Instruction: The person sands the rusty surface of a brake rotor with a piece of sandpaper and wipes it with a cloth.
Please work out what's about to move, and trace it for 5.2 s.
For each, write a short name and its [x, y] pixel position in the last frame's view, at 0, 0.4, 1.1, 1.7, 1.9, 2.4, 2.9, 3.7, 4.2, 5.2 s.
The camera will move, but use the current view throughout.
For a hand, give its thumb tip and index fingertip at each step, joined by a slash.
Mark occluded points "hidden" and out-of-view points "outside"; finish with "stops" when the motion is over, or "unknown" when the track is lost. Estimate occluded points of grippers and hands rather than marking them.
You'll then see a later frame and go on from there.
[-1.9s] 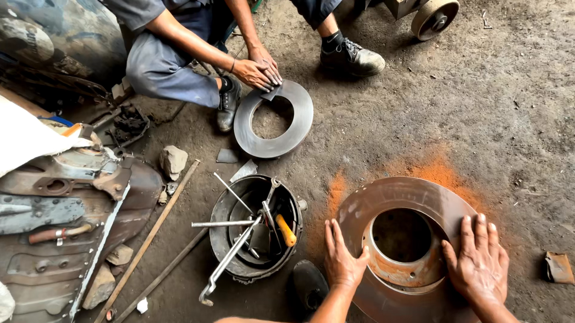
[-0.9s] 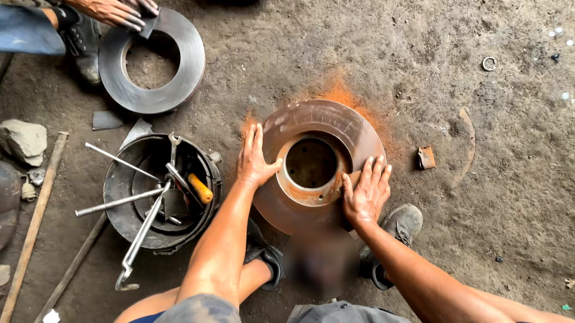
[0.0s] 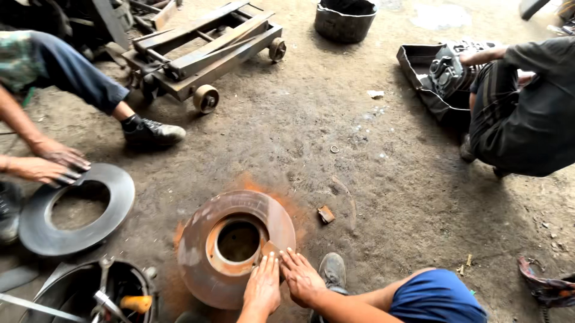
folded rust-stained sandpaper: [272, 256] [277, 265] [278, 234] [289, 263] [289, 272] [280, 224] [286, 247] [292, 257] stops
left hand: [273, 280]/[274, 255] [281, 296]/[278, 266] [288, 265]/[278, 234] [297, 299]/[288, 262] [299, 315]/[289, 274] [291, 258]/[281, 223] [296, 284]/[285, 248] [292, 263]/[285, 263] [284, 256]/[284, 267] [292, 284]/[291, 261]
right hand: [291, 278]/[281, 257] [290, 307]/[284, 275] [285, 273]/[283, 238] [293, 315]/[294, 270] outside/[295, 282] [287, 267]/[286, 230] [293, 297]/[291, 255] [297, 277]/[294, 251] [296, 286]/[295, 264] [307, 276]/[299, 261]

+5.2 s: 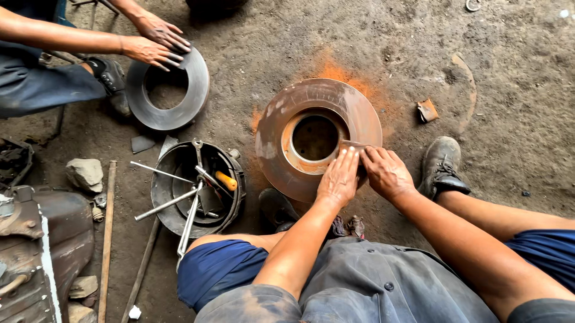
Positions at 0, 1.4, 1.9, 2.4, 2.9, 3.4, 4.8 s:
folded rust-stained sandpaper: [356, 151] [347, 123] [347, 120] [351, 148] [354, 106] [350, 168] [354, 139]
left hand: [353, 175]/[355, 150] [369, 155]/[347, 120] [370, 159]/[345, 118] [372, 192]/[352, 146] [368, 150]/[351, 105] [368, 212]/[350, 164] [358, 181]/[351, 135]
right hand: [372, 170]/[363, 152] [365, 133]/[355, 123] [365, 131]/[354, 122] [369, 160]/[363, 153] [361, 121]/[362, 115] [364, 183]/[358, 172] [363, 153]/[358, 141]

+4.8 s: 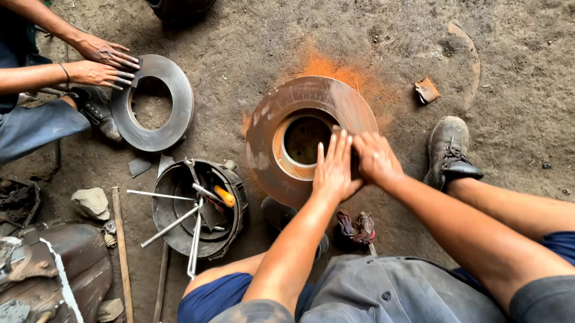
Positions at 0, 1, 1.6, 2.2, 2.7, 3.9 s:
folded rust-stained sandpaper: [349, 141] [345, 180] [343, 98] [348, 181] [346, 92] [356, 98]
left hand: [360, 185]/[346, 137] [358, 222]/[343, 174] [355, 139]/[339, 92] [362, 226]/[347, 177] [359, 135]/[346, 88] [367, 143]/[354, 93]
right hand: [361, 154]/[354, 142] [358, 191]/[351, 181] [351, 107]/[349, 101] [361, 194]/[356, 186] [356, 103]/[352, 93] [366, 109]/[361, 98]

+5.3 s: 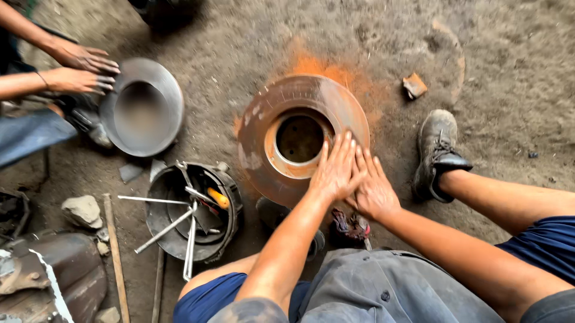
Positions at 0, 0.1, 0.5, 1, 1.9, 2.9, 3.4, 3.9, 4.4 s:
folded rust-stained sandpaper: [349, 151] [350, 135] [333, 86] [350, 161] [349, 125] [334, 95] [341, 168] [337, 94] [350, 150]
left hand: [362, 170]/[351, 140] [364, 156]/[351, 124] [363, 109]/[338, 82] [371, 190]/[353, 155] [371, 146]/[350, 115] [360, 118]/[337, 91] [365, 192]/[342, 158] [364, 116]/[341, 88] [369, 167]/[355, 138]
right hand: [340, 193]/[351, 152] [336, 177]/[348, 136] [334, 141]/[336, 98] [341, 217]/[349, 171] [343, 183]/[346, 133] [336, 154]/[336, 112] [340, 224]/[341, 179] [338, 153]/[338, 110] [345, 203]/[348, 160]

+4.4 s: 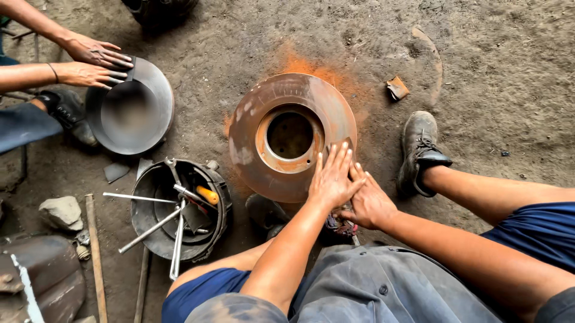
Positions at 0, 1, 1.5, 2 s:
folded rust-stained sandpaper: [343, 160] [346, 155] [343, 122] [339, 123]
left hand: [362, 176]/[348, 148] [344, 191]/[349, 166] [346, 159]/[348, 134] [347, 153]/[343, 130]
right hand: [339, 211]/[341, 169] [356, 191]/[356, 155] [352, 155]/[351, 121] [351, 149]/[345, 115]

